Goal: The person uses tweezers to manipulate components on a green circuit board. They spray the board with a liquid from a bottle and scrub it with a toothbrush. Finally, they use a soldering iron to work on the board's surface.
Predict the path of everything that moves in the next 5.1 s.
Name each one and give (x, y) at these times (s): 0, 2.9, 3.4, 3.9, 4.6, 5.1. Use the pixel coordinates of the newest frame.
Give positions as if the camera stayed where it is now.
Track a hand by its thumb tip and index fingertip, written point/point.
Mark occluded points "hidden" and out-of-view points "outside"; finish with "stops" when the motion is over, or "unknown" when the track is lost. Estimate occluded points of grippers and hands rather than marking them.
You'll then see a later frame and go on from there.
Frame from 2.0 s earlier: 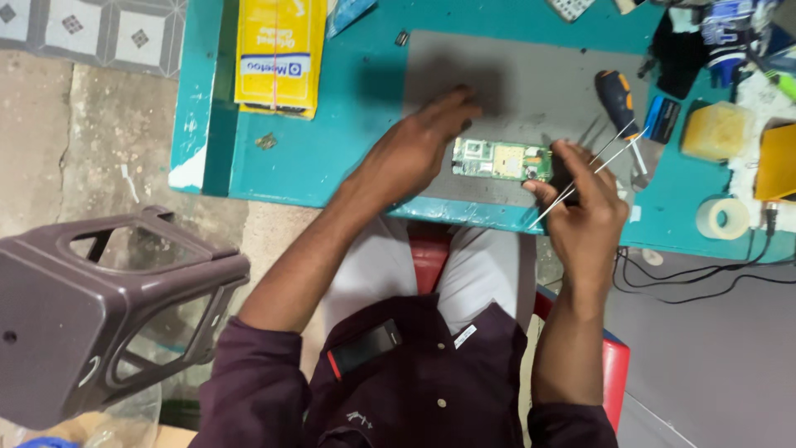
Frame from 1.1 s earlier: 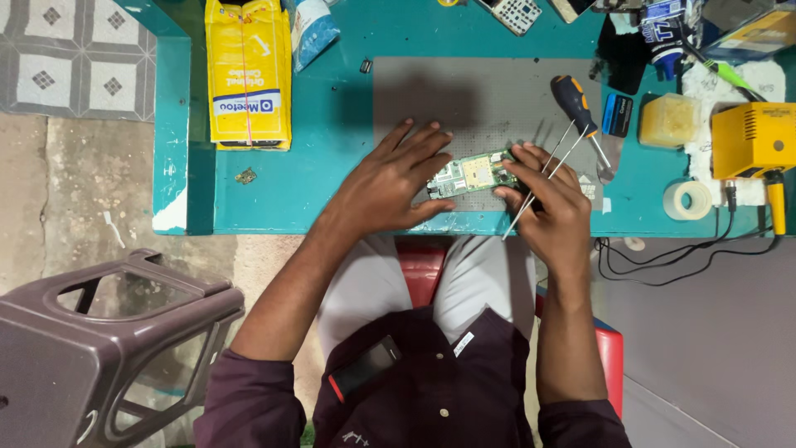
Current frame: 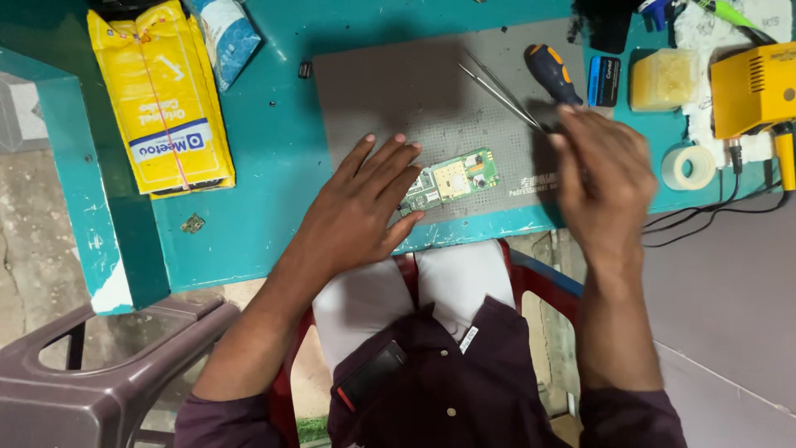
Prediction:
green circuit board: (449, 179) (433, 160) (438, 165) (421, 185) (389, 230) (327, 198)
left hand: (421, 215)/(415, 170) (436, 203)/(383, 179) (411, 179)/(456, 140) (409, 205)/(420, 160) (384, 250)/(381, 215) (332, 228)/(299, 203)

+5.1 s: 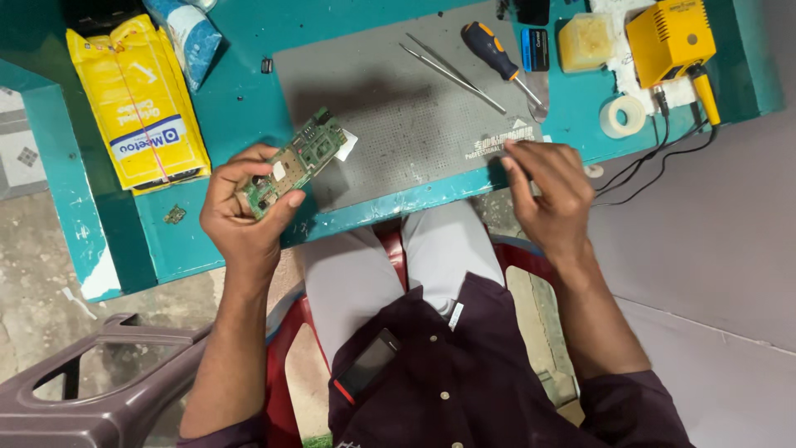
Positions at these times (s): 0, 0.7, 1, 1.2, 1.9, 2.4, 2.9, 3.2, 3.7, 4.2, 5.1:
green circuit board: (294, 164) (260, 167) (283, 167) (272, 170) (282, 149) (314, 150) (322, 150) (311, 142) (306, 148) (310, 150) (331, 137)
clear spray bottle: hidden hidden outside outside (416, 84) (426, 91) (461, 92) (449, 116) (434, 115) (475, 127) (395, 233)
left hand: (301, 192)/(268, 172) (212, 208)/(219, 127) (238, 203)/(230, 118) (228, 204)/(234, 132) (211, 149)/(272, 88) (264, 106)/(329, 102) (278, 105)/(335, 103) (260, 108)/(311, 95) (251, 114)/(304, 99) (255, 115)/(309, 99) (277, 97)/(338, 78)

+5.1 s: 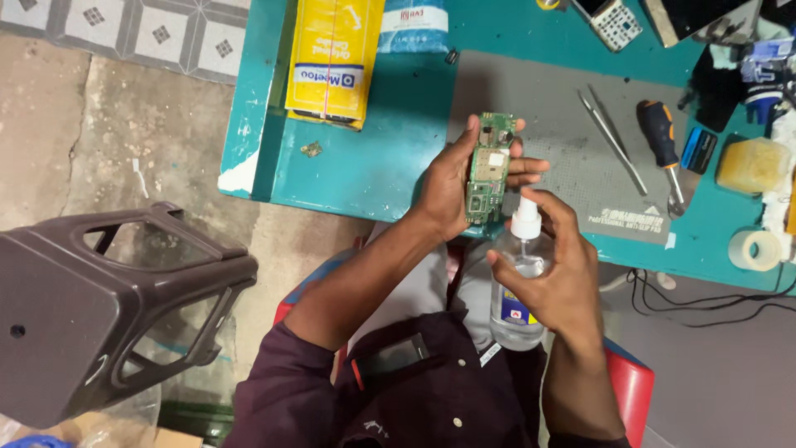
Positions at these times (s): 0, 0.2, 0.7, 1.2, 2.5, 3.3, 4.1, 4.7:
green circuit board: (490, 168) (487, 165) (487, 162) (488, 165) (485, 162) (493, 165) (481, 167) (433, 121)
clear spray bottle: (520, 280) (515, 278) (501, 275) (502, 280) (502, 279) (514, 279) (543, 130) (562, 32)
left hand: (467, 115)/(522, 121) (460, 114)/(517, 121) (462, 116)/(518, 122) (463, 117)/(519, 124) (454, 113)/(514, 119) (462, 116)/(517, 122) (450, 120)/(505, 122) (383, 89)/(442, 67)
right hand: (489, 254)/(530, 189) (482, 250)/(524, 185) (466, 249)/(501, 186) (467, 245)/(502, 190) (464, 251)/(497, 190) (483, 254)/(529, 194) unknown

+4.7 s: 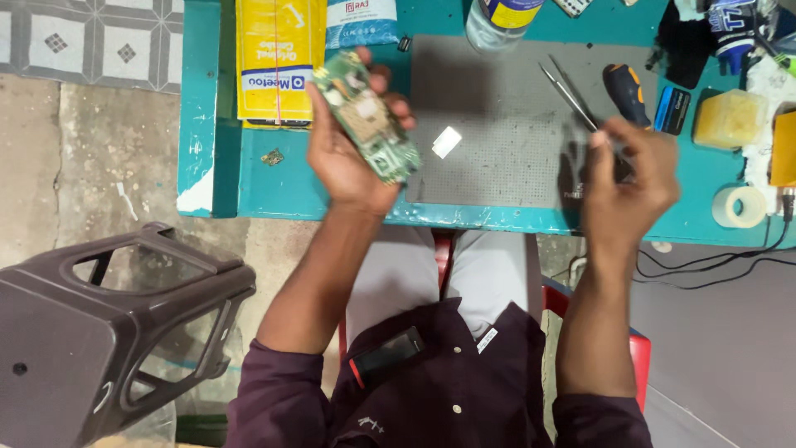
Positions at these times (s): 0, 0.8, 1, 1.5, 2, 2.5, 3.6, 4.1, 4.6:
green circuit board: (366, 118) (363, 127) (363, 124) (364, 123) (415, 135) (420, 140) (428, 146) (426, 142) (421, 142)
green and black toothbrush: (786, 66) hidden hidden hidden hidden (451, 197) (479, 150) (478, 142) (469, 152)
left hand: (308, 92)/(365, 61) (312, 88)/(365, 70) (312, 89)/(364, 70) (311, 86)/(366, 65) (366, 87)/(431, 79) (381, 92)/(442, 90) (397, 96)/(453, 101) (397, 94)/(451, 97) (386, 96)/(448, 91)
right hand: (595, 130)/(610, 122) (764, 62)/(751, 49) (757, 40)/(776, 35) (778, 34)/(785, 39) (660, 150)/(668, 141) (455, 196)/(456, 175) (475, 164)/(449, 159) (423, 174)/(451, 147) (419, 157)/(463, 125)

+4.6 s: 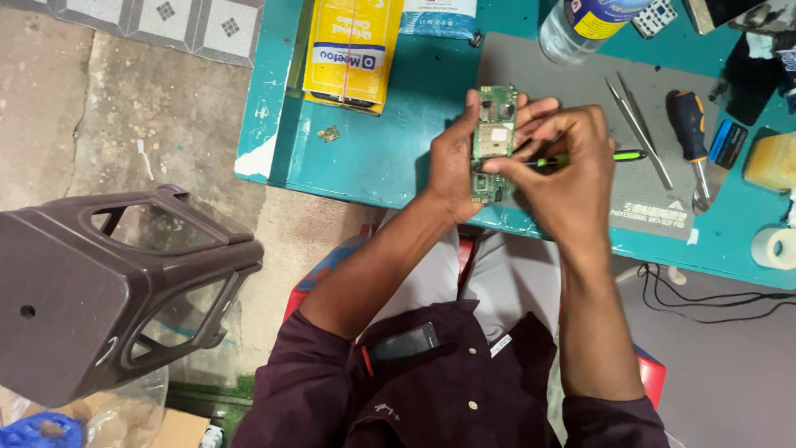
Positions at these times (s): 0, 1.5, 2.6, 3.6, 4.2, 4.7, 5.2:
green circuit board: (494, 143) (499, 142) (510, 142) (504, 142) (496, 149) (506, 149) (507, 151)
green and black toothbrush: (562, 159) (576, 164) (618, 83) (601, 91) (585, 104) (607, 131) (590, 115)
left hand: (471, 92)/(530, 97) (468, 90)/(528, 96) (491, 89)/(540, 100) (486, 88)/(529, 101) (481, 92)/(531, 101) (491, 91)/(541, 106) (497, 91)/(536, 115)
right hand: (494, 157)/(548, 132) (498, 178)/(541, 171) (521, 184)/(544, 152) (511, 186)/(529, 152) (501, 188)/(527, 157) (519, 199)/(552, 162) (513, 192)/(539, 149)

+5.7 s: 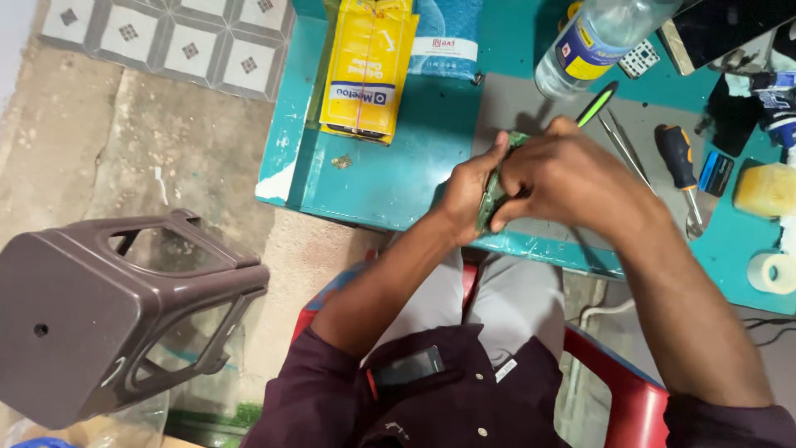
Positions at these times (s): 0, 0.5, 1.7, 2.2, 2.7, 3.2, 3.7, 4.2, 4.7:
green and black toothbrush: (566, 139) (587, 130) (567, 198) (560, 189) (554, 195) (568, 181) (552, 200) (562, 190) (559, 192)
left hand: (496, 130)/(534, 151) (499, 130)/(541, 154) (482, 120)/(535, 133) (476, 119)/(531, 134) (471, 122)/(524, 135) stops
right hand: (506, 218)/(528, 186) (513, 219)/(528, 187) (505, 190)/(533, 194) (493, 186)/(524, 188) (490, 192)/(520, 194) (502, 180)/(527, 185) (494, 191)/(523, 194) (501, 186)/(527, 193) (496, 191)/(521, 191)

